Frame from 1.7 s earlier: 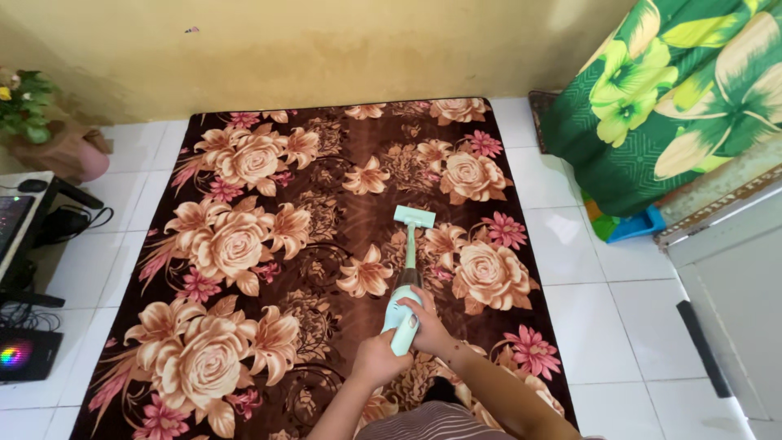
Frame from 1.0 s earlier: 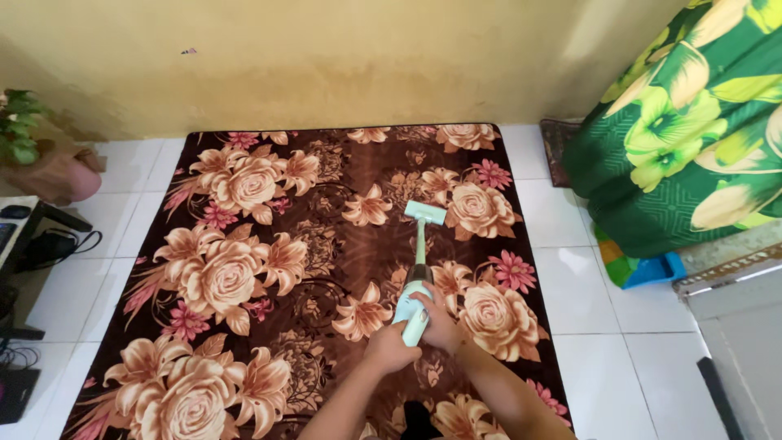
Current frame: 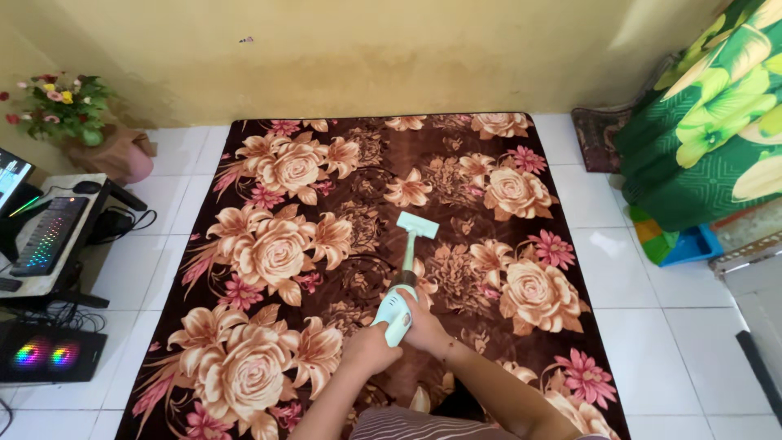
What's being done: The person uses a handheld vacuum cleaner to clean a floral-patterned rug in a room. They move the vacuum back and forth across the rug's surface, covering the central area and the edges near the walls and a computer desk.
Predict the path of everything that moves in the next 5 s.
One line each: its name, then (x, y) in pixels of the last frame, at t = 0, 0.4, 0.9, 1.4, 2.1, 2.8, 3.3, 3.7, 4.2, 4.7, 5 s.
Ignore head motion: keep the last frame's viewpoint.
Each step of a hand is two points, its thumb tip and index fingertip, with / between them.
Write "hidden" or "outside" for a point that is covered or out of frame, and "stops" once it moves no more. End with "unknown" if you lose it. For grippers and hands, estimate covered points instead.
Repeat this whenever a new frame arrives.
mint green handheld stick vacuum cleaner: (403, 282) (398, 276) (409, 219) (403, 221) (334, 262) (359, 217) (358, 212) (307, 239) (279, 259) (305, 217) (319, 204)
left hand: (396, 352)/(385, 333) (393, 347)/(384, 332) (406, 278)/(400, 267) (401, 271)/(389, 265) (323, 327)/(317, 313) (356, 277)/(351, 265) (350, 266)/(349, 254) (286, 295)/(286, 287) (244, 322)/(246, 310) (286, 268)/(290, 261) (307, 256)/(307, 246)
right hand: (392, 328)/(398, 289) (390, 323)/(395, 290) (399, 259)/(405, 230) (398, 267)/(401, 236) (322, 312)/(333, 270) (359, 266)/(363, 234) (354, 257)/(359, 227) (299, 283)/(307, 249) (269, 303)/(276, 271) (295, 269)/(303, 230) (313, 246)/(320, 218)

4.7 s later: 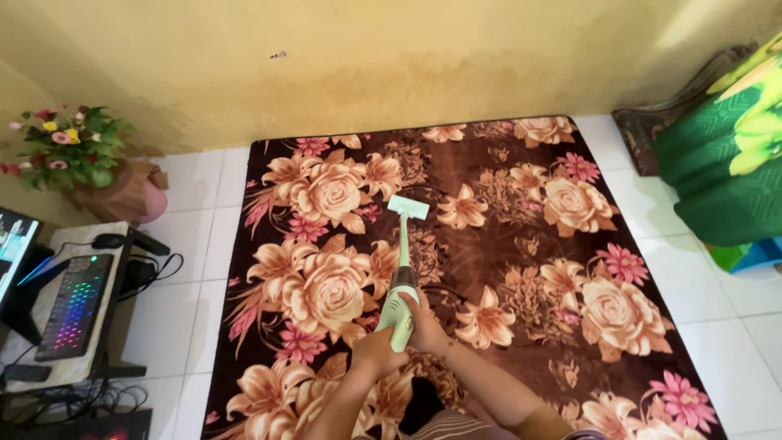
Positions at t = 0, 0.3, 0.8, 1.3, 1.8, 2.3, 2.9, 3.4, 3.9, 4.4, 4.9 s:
mint green handheld stick vacuum cleaner: (404, 279) (413, 258) (386, 289) (336, 323) (355, 259) (365, 233) (296, 294) (287, 318) (319, 270) (303, 293) (283, 305)
left hand: (405, 353)/(400, 339) (421, 330)/(412, 314) (382, 366)/(373, 346) (318, 397)/(315, 376) (345, 335)/(345, 317) (359, 298)/(356, 282) (269, 374)/(270, 354) (260, 406)/(262, 385) (315, 342)/(315, 321) (293, 369)/(293, 352) (259, 386)/(265, 365)
right hand: (398, 341)/(400, 293) (410, 309)/(411, 273) (378, 337)/(380, 299) (321, 375)/(324, 328) (352, 316)/(352, 277) (361, 281)/(364, 250) (289, 346)/(296, 304) (284, 370)/(289, 330) (322, 324)/(321, 284) (308, 344)/(305, 303) (289, 358)/(285, 317)

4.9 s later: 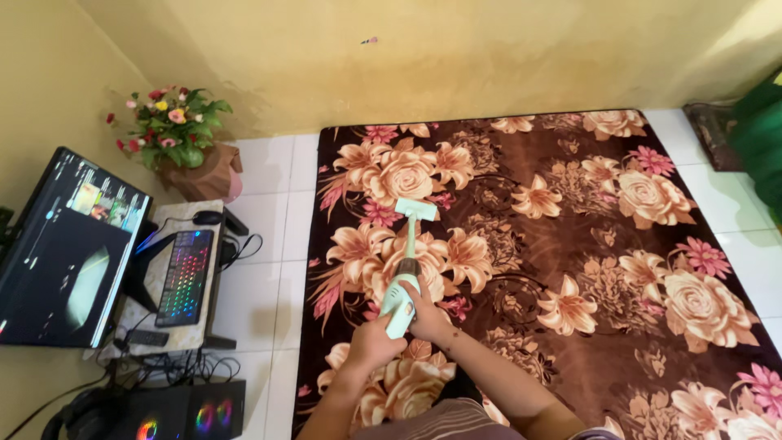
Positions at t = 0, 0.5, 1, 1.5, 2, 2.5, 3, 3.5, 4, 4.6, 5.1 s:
mint green handheld stick vacuum cleaner: (408, 269) (429, 210) (436, 191) (388, 264) (374, 274) (402, 215) (408, 210) (371, 258) (330, 301) (342, 224) (337, 222)
left hand: (400, 340)/(399, 322) (440, 270)/(426, 256) (447, 243)/(440, 233) (392, 324)/(393, 315) (380, 349)/(379, 335) (425, 273)/(410, 259) (429, 271)/(414, 255) (393, 323)/(378, 311) (334, 386)/(329, 361) (356, 288)/(350, 276) (353, 281)/(347, 272)
right hand: (405, 322)/(402, 282) (429, 262)/(427, 227) (442, 240)/(435, 210) (391, 321)/(382, 278) (379, 330)/(371, 290) (413, 265)/(406, 233) (426, 266)/(413, 228) (379, 320)/(371, 277) (339, 366)/(330, 322) (353, 279)/(345, 244) (349, 271)/(340, 238)

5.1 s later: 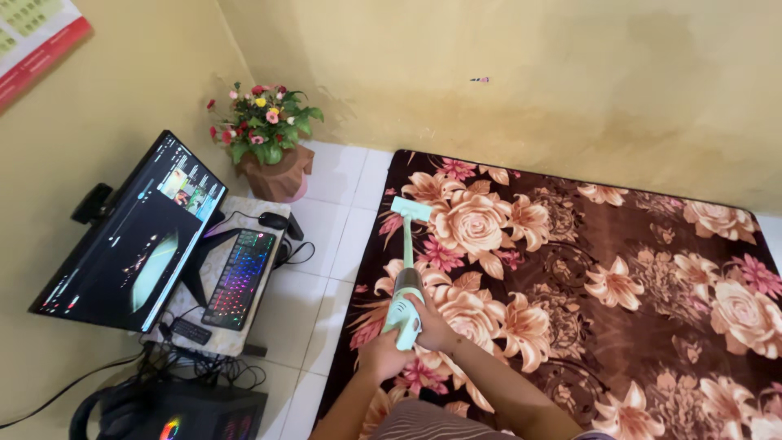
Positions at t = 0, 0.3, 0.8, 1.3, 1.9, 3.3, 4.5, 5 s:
mint green handheld stick vacuum cleaner: (408, 279) (371, 330) (338, 405) (363, 381) (410, 333) (404, 423) outside outside
left hand: (414, 356)/(407, 339) (355, 423)/(351, 396) outside outside (423, 393)/(414, 379) outside outside outside
right hand: (406, 331)/(406, 294) (357, 381)/(364, 340) outside/(325, 415) (355, 428)/(356, 388) (403, 367)/(405, 323) outside/(391, 432) outside outside

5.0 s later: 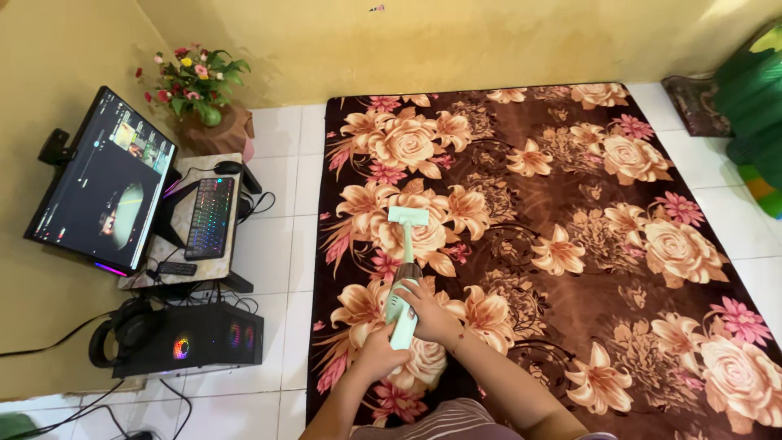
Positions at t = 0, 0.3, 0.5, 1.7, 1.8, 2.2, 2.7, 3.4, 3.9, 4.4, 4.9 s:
mint green handheld stick vacuum cleaner: (407, 276) (414, 260) (423, 237) (457, 312) (455, 326) (450, 326) (471, 279) (507, 255) (504, 340) (499, 342) (507, 255)
left hand: (409, 353)/(409, 332) (419, 334)/(417, 311) (435, 307)/(427, 283) (451, 397)/(452, 368) (442, 412)/(443, 387) (436, 415)/(438, 380) (471, 362)/(463, 326) (533, 333)/(521, 305) (494, 404)/(483, 387) (503, 438)/(502, 404) (517, 338)/(504, 307)
right hand: (403, 323)/(395, 291) (410, 304)/(404, 277) (420, 286)/(415, 257) (445, 359)/(446, 322) (442, 372)/(443, 335) (433, 370)/(443, 329) (459, 330)/(464, 291) (506, 306)/(505, 268) (488, 390)/(494, 340) (492, 402)/(487, 355) (499, 308)/(502, 271)

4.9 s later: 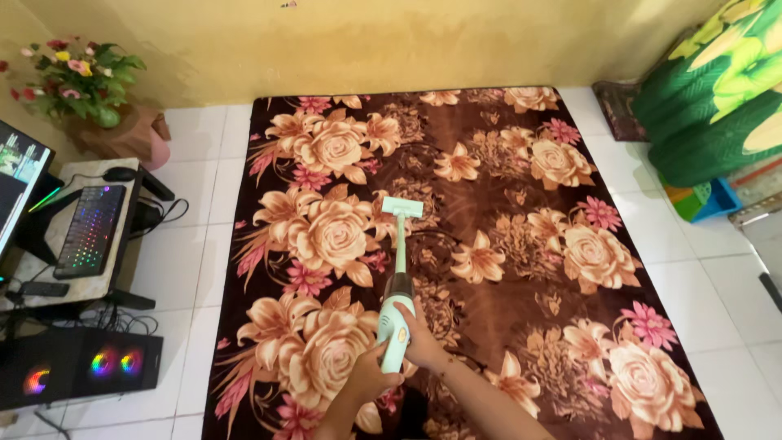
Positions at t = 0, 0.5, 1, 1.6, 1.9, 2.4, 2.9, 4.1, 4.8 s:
mint green handheld stick vacuum cleaner: (400, 285) (418, 272) (422, 399) (427, 439) (433, 408) (470, 338) (487, 382) (511, 415) (551, 378)
left hand: (399, 380)/(394, 342) (428, 353)/(423, 320) outside outside outside outside/(475, 397) outside outside outside
right hand: (391, 342)/(394, 302) (416, 322)/(420, 286) outside/(423, 399) outside/(417, 439) outside/(425, 414) (465, 397)/(467, 349) (483, 437)/(483, 391) outside/(498, 425) (544, 425)/(539, 389)

